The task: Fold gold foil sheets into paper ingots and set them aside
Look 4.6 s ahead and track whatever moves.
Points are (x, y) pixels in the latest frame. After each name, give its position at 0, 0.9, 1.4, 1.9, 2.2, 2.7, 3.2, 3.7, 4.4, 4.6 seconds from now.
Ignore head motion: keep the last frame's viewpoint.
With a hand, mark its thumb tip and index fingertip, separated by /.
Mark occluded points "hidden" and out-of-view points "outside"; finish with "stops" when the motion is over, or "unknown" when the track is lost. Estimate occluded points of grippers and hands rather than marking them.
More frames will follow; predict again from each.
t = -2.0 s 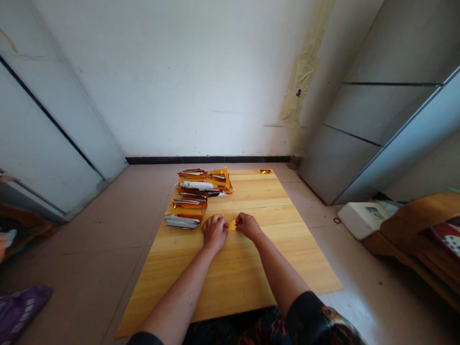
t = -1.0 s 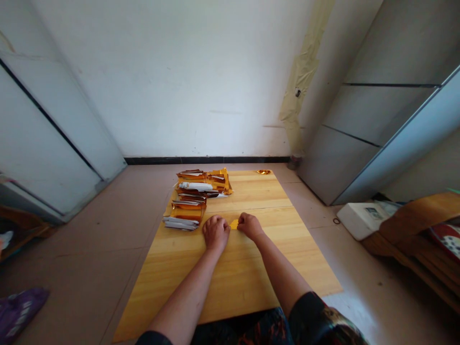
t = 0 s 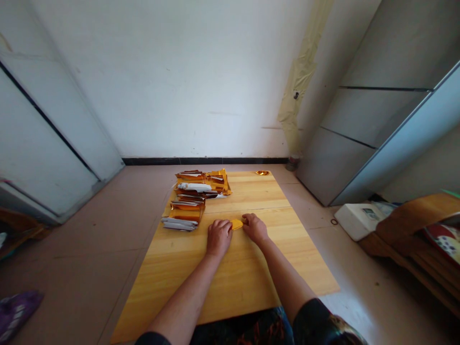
left hand: (232, 230)/(234, 226) (231, 227)/(235, 222) (232, 229)/(234, 223) (232, 228)/(235, 224) (231, 229)/(234, 224) (229, 225)/(227, 215) stops
right hand: (246, 226)/(243, 218) (241, 227)/(238, 221) (240, 228)/(239, 229) (240, 228)/(239, 229) (236, 228)/(237, 228) (236, 226)/(237, 229) (235, 222)/(232, 226) (235, 223)/(233, 226) (233, 225)/(232, 230) (234, 225)/(232, 231)

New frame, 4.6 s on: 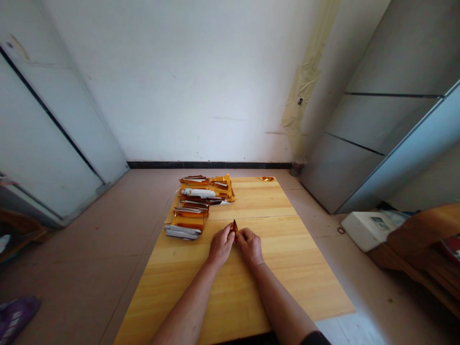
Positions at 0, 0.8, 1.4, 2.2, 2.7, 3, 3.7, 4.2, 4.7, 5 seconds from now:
gold foil sheet (paper ingot): (235, 228) (237, 227) (237, 228) (238, 232) (235, 237) (235, 237) (234, 235) (235, 232) (239, 226) (240, 223)
left hand: (232, 233)/(235, 223) (232, 233)/(233, 239) (230, 233)/(231, 239) (232, 236)/(231, 242) (230, 233)/(231, 238) (230, 233)/(231, 239) (229, 231)/(230, 233) (231, 229)/(231, 232) (234, 229)/(234, 232) (235, 229)/(234, 228)
right hand: (238, 233)/(237, 239) (241, 231)/(239, 237) (242, 230)/(240, 235) (240, 227)/(239, 232) (238, 232)/(236, 236) (239, 231)/(237, 236) (238, 236)/(240, 237) (240, 234)/(240, 236) (249, 232)/(248, 234) (253, 224)/(251, 227)

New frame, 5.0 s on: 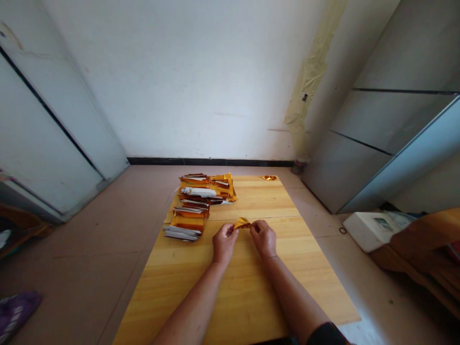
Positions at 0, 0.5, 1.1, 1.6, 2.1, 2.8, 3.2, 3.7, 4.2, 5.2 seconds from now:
gold foil sheet (paper ingot): (242, 224) (274, 189) (270, 180) stops
gold foil sheet with white back: hidden hidden hidden hidden hidden hidden hidden (191, 218) (191, 210) (230, 225)
left hand: (237, 230)/(235, 228) (235, 248)/(238, 246) (235, 252)/(237, 251) (235, 252)/(238, 251) (234, 251)/(238, 249) (233, 249)/(238, 246) (234, 249)/(239, 247) (234, 247)/(239, 246) (233, 247)/(238, 248) (225, 227)/(226, 232)
right hand: (255, 224)/(253, 227) (280, 191)/(280, 193) (275, 180)/(277, 182) (276, 183)/(277, 182) (227, 196)/(225, 197) (200, 213)/(201, 215) (202, 214)/(202, 215) (204, 208)/(205, 212) (209, 199)/(208, 203) (237, 241)/(235, 231)

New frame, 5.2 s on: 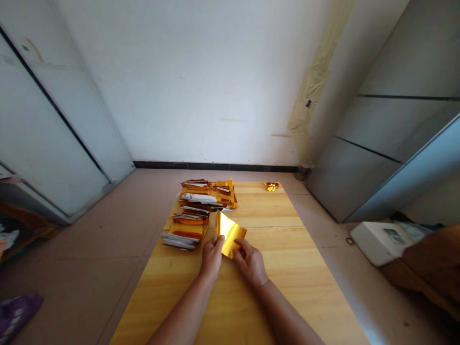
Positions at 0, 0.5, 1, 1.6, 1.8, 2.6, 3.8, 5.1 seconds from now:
gold foil sheet with white back: (230, 234) (228, 237) (239, 238) (252, 240) (252, 239) (245, 250) (243, 250) (240, 243)
left hand: (225, 236)/(226, 241) (225, 236)/(225, 238) (225, 230)/(230, 229) (231, 265)/(248, 243) (231, 265)/(247, 245) (232, 262)/(245, 251) (227, 263)/(241, 256) (235, 248)/(236, 240)
right hand: (237, 251)/(235, 241) (247, 256)/(240, 246) (240, 257)/(238, 253) (243, 250)/(244, 250) (245, 252)/(244, 256) (255, 283)/(254, 255) (254, 268)/(247, 256) (248, 239)/(245, 237)

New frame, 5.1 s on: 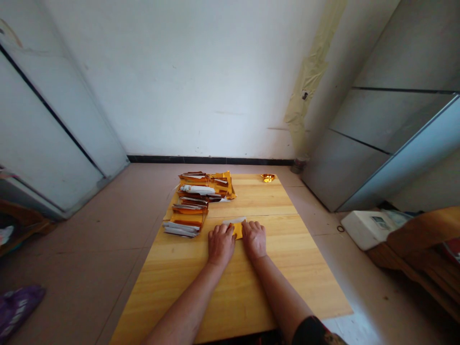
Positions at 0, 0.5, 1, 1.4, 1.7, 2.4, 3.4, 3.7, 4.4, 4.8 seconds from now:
left hand: (233, 235)/(234, 229) (229, 230)/(231, 224) (228, 227)/(230, 222) (228, 226)/(230, 223) (228, 227)/(229, 224) (226, 227)/(229, 223) (230, 226)/(232, 228) (231, 230)/(232, 225) (225, 237)/(233, 223) (223, 237)/(232, 224)
right hand: (245, 227)/(243, 225) (245, 225)/(243, 226) (246, 224)/(244, 224) (246, 224)/(244, 225) (246, 223)/(244, 224) (247, 223)/(245, 224) (244, 230)/(242, 231) (245, 234)/(240, 237) (244, 237)/(242, 236) (254, 237)/(246, 235)

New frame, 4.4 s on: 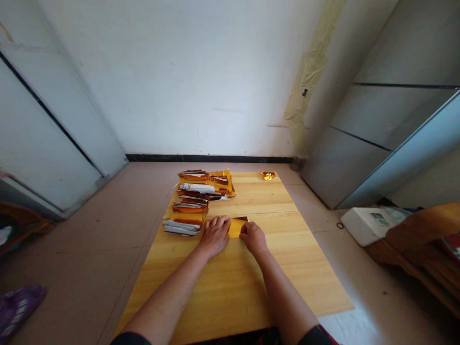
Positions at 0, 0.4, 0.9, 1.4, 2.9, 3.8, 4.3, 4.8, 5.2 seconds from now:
left hand: (225, 234)/(233, 221) (224, 235)/(232, 221) (227, 233)/(236, 221) (219, 232)/(229, 223) (225, 232)/(229, 220) (231, 239)/(232, 219) (230, 235)/(233, 228) (229, 232)/(232, 229) (227, 230)/(230, 232)
right hand: (244, 235)/(242, 234) (254, 235)/(246, 233) (248, 228)/(242, 224) (242, 232)/(240, 226) (239, 232)/(240, 229) (242, 236)/(241, 234) (243, 231)/(244, 234) (240, 230)/(241, 231) (244, 229)/(241, 230)

